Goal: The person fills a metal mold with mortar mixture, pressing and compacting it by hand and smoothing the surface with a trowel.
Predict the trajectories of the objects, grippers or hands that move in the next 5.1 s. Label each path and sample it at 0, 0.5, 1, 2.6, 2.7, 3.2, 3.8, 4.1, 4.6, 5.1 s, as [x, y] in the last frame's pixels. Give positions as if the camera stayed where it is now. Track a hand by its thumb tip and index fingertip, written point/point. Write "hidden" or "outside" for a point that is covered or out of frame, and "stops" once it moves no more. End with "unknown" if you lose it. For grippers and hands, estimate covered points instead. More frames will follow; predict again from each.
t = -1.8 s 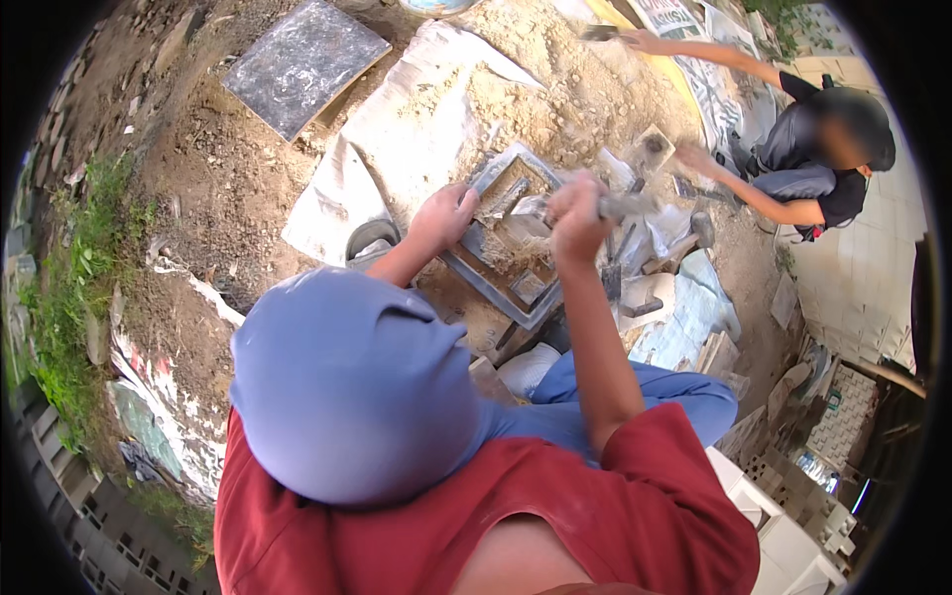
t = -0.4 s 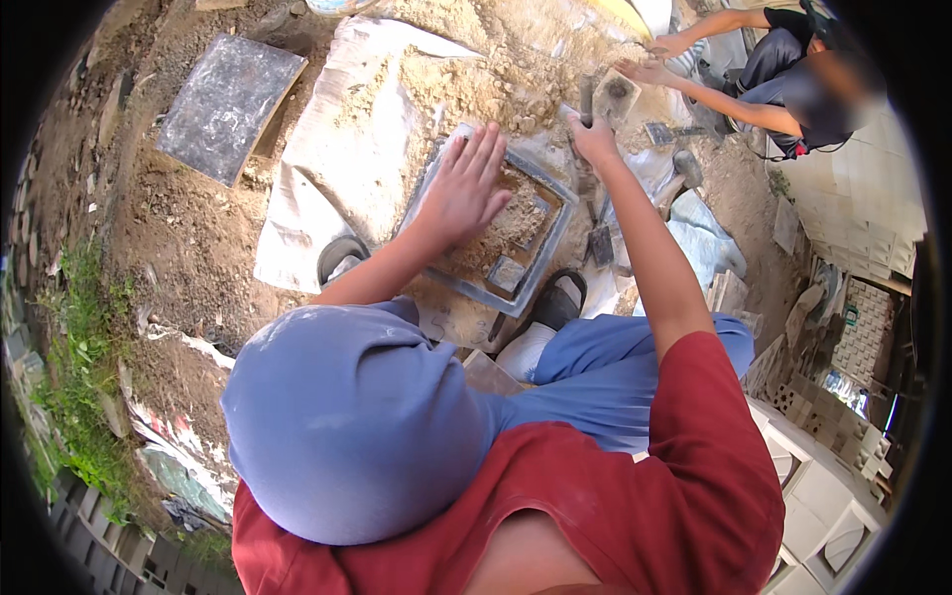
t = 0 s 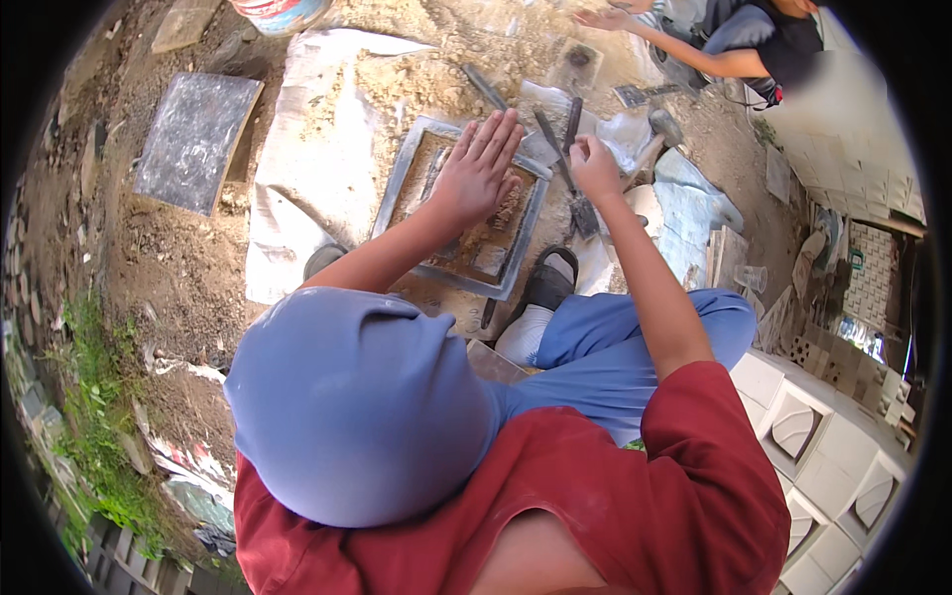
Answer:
metal tamper with a dark narrow head: [567, 176] [566, 171] [566, 163] [684, 282] [701, 318] [712, 360] [593, 256] [482, 178] [379, 149] [396, 158]
left hand: [523, 185]/[527, 134] [496, 224]/[503, 179] [473, 191]/[456, 142] [356, 207]/[370, 160] [343, 157]/[353, 102] [470, 223]/[458, 182] [452, 189]/[433, 152] [428, 170]/[382, 157] [439, 170]/[404, 170] [431, 165]/[411, 174]
right hand: [571, 146]/[579, 137] [563, 188]/[573, 176] [564, 176]/[572, 172] [616, 169]/[610, 190] [624, 169]/[627, 207] [697, 161]/[684, 208] [563, 82]/[570, 131] [513, 70]/[521, 117] [466, 80]/[480, 110] [476, 76]/[498, 109]

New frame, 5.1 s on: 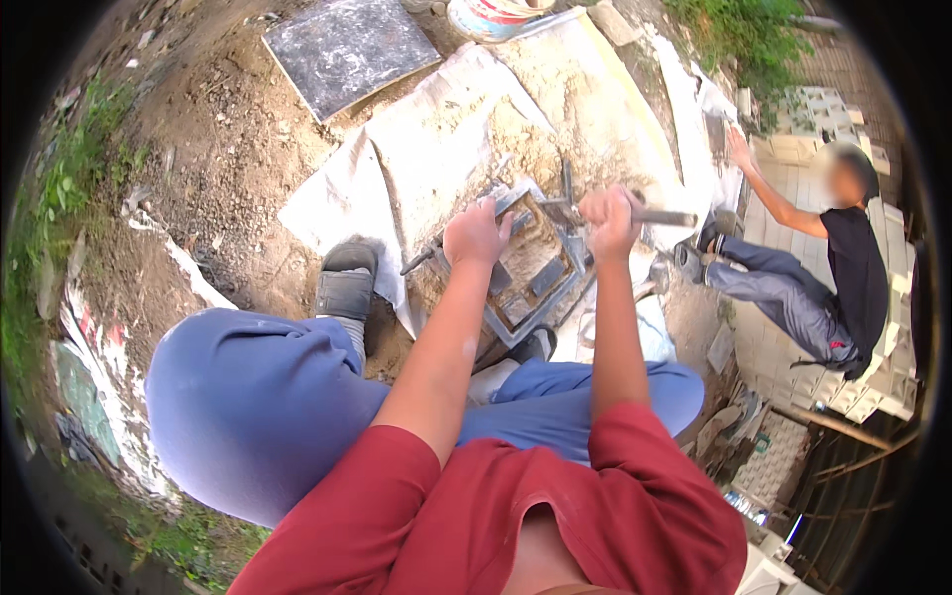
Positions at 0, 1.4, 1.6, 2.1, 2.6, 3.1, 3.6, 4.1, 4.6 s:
metal tamper with a dark narrow head: [613, 214] [616, 246] [621, 254] [627, 267] [641, 282] [635, 294] [616, 297] [608, 314] [621, 322]
left hand: [510, 213]/[487, 209] [506, 209]/[483, 212] [504, 209]/[482, 211] [505, 208]/[482, 211] [502, 207]/[479, 208] [502, 207]/[477, 210] [518, 211]/[495, 176] [522, 219]/[518, 178] [494, 201]/[486, 182]
right hand: [605, 181]/[603, 210] [614, 224]/[610, 248] [621, 233]/[619, 255] [634, 243]/[625, 265] [664, 257]/[645, 276] [652, 262]/[634, 285] [635, 268]/[619, 292] [629, 285]/[612, 312] [638, 299]/[620, 324]

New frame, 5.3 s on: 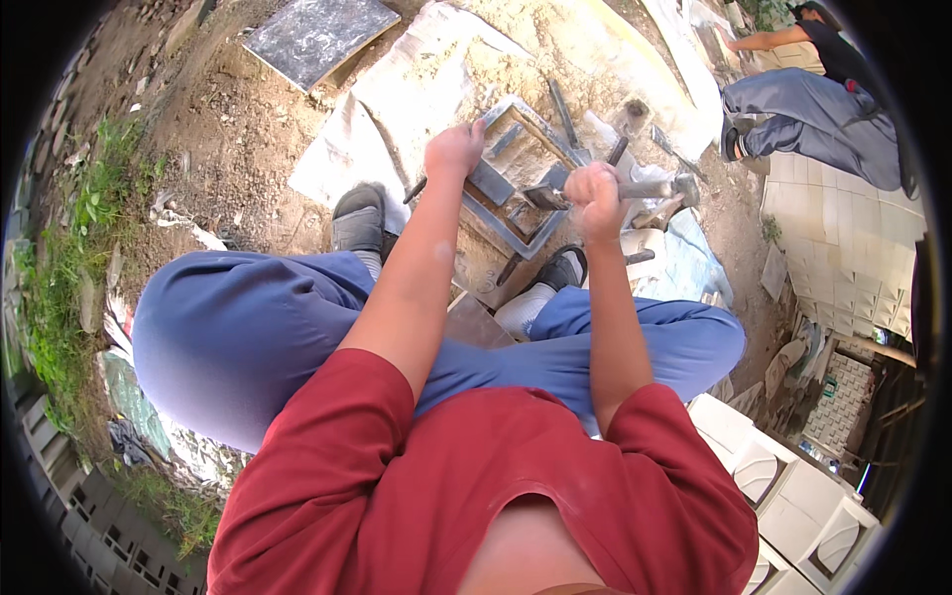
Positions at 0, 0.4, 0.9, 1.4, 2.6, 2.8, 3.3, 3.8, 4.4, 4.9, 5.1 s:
metal tamper with a dark narrow head: [592, 192] [607, 172] [562, 179] [556, 188] [522, 182] [508, 172] [500, 165] [521, 114] [496, 117] [518, 118] [518, 106]
left hand: [480, 120]/[468, 137] [473, 117]/[465, 130] [465, 113]/[463, 126] [466, 112]/[464, 123] [421, 103]/[456, 102] [418, 106]/[454, 103] [412, 111]/[448, 105] [419, 108]/[456, 107] [414, 110]/[452, 110] [419, 110]/[455, 115] [428, 108]/[455, 122]
right hand: [587, 167]/[591, 197] [637, 132]/[619, 174] [565, 143]/[570, 184] [566, 151]/[564, 189] [499, 171]/[509, 194] [486, 165]/[500, 186] [479, 147]/[497, 174] [508, 74]/[516, 121] [482, 85]/[497, 121] [501, 86]/[515, 123] [504, 82]/[517, 117]

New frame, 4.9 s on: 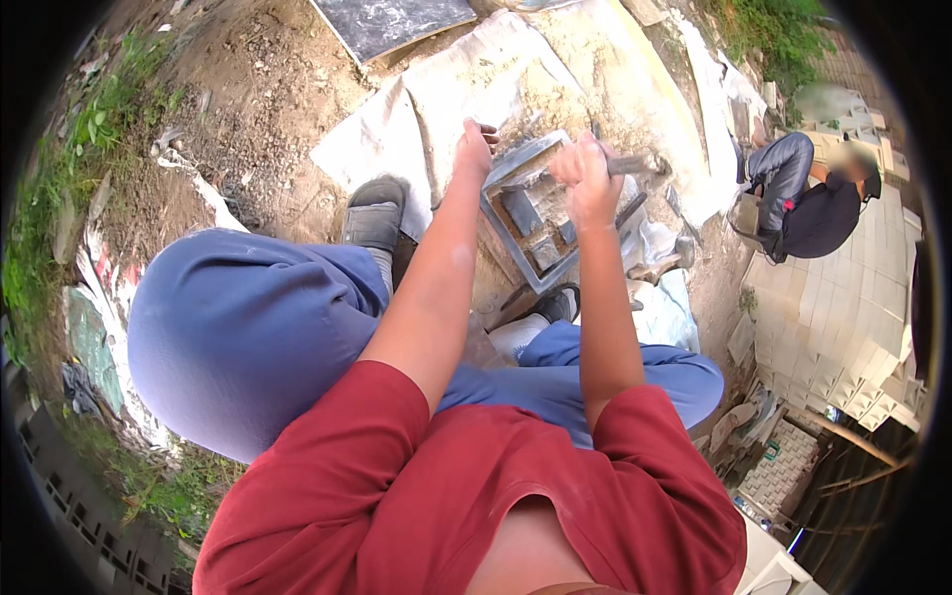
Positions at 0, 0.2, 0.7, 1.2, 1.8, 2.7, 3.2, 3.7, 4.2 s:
metal tamper with a dark narrow head: [583, 168] [585, 155] [602, 159] [621, 137] [615, 133] [612, 144] [609, 150] [607, 151] [589, 170]
left hand: [465, 117]/[497, 131] [476, 117]/[495, 138] [477, 119]/[483, 141] [489, 130]/[485, 146] [516, 143]/[506, 162] [509, 138]/[502, 156] [499, 131]/[500, 148] stops
right hand: [577, 132]/[579, 171] [579, 127]/[580, 164] [597, 121]/[593, 154] [618, 107]/[616, 139] [625, 116]/[626, 144] [607, 126]/[611, 157] [603, 132]/[607, 163] [606, 130]/[607, 159] [606, 152]/[609, 183]

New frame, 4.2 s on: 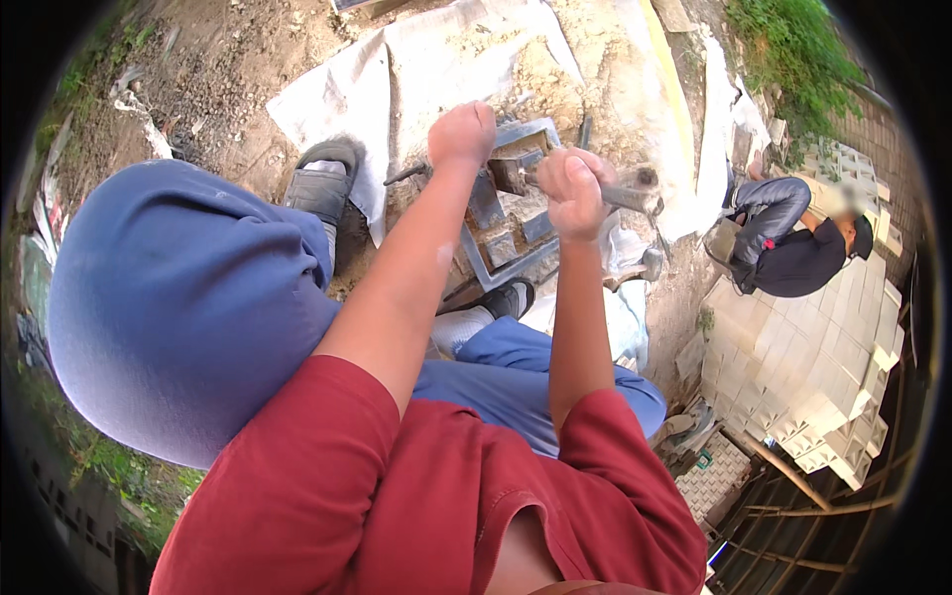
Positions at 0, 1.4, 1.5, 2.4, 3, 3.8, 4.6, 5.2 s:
metal tamper with a wide block head: [585, 131] [585, 131] [585, 131] [585, 131] [617, 172] [722, 380] [679, 303] [666, 301]
metal tamper with a dark narrow head: [571, 186] [623, 216] [615, 201] [578, 260] [582, 267] [590, 282] stops
left hand: [483, 106]/[481, 124] [494, 110]/[482, 117] [492, 111]/[481, 116] [524, 215]/[536, 176] [523, 215]/[537, 182] [505, 216]/[530, 188] [493, 135]/[485, 115] [484, 128]/[475, 113]
right hand: [596, 165]/[591, 199] [661, 189]/[642, 218] [657, 180]/[641, 210] [612, 216]/[596, 228] [564, 138]/[574, 142] [696, 245]/[673, 257] [607, 174]/[598, 194] [609, 173]/[597, 193]

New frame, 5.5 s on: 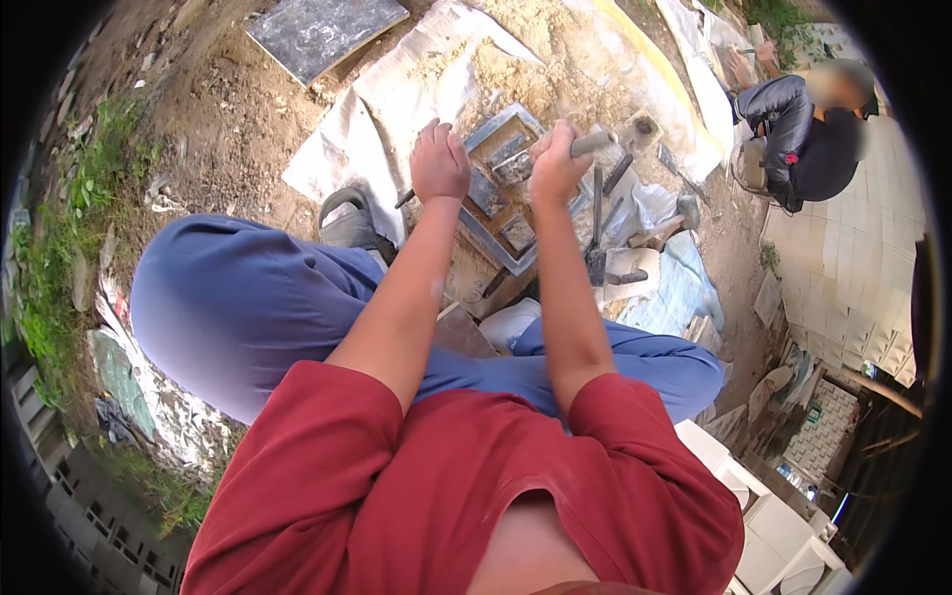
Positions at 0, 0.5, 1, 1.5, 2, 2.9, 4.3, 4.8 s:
metal tamper with a wide block head: [546, 158] [561, 150] [584, 156] [573, 165] [564, 177] [588, 160] [583, 189] [583, 189]
square trowel with a dark handle: [637, 138] [637, 138] [637, 138] [637, 138] [637, 138] [637, 138] [642, 133] [618, 93]
left hand: [451, 133]/[448, 125] [459, 136]/[455, 130] [502, 153]/[469, 135] [501, 155]/[466, 137] [494, 147]/[463, 142] [490, 154]/[485, 121] [539, 85]/[527, 66] [546, 32]/[531, 9]
right hand: [568, 121]/[563, 141] [566, 117]/[560, 138] [588, 130]/[578, 147] [575, 132]/[568, 155] [575, 149]/[564, 169] [590, 126]/[579, 143] [627, 147]/[637, 153] [590, 122]/[599, 129]

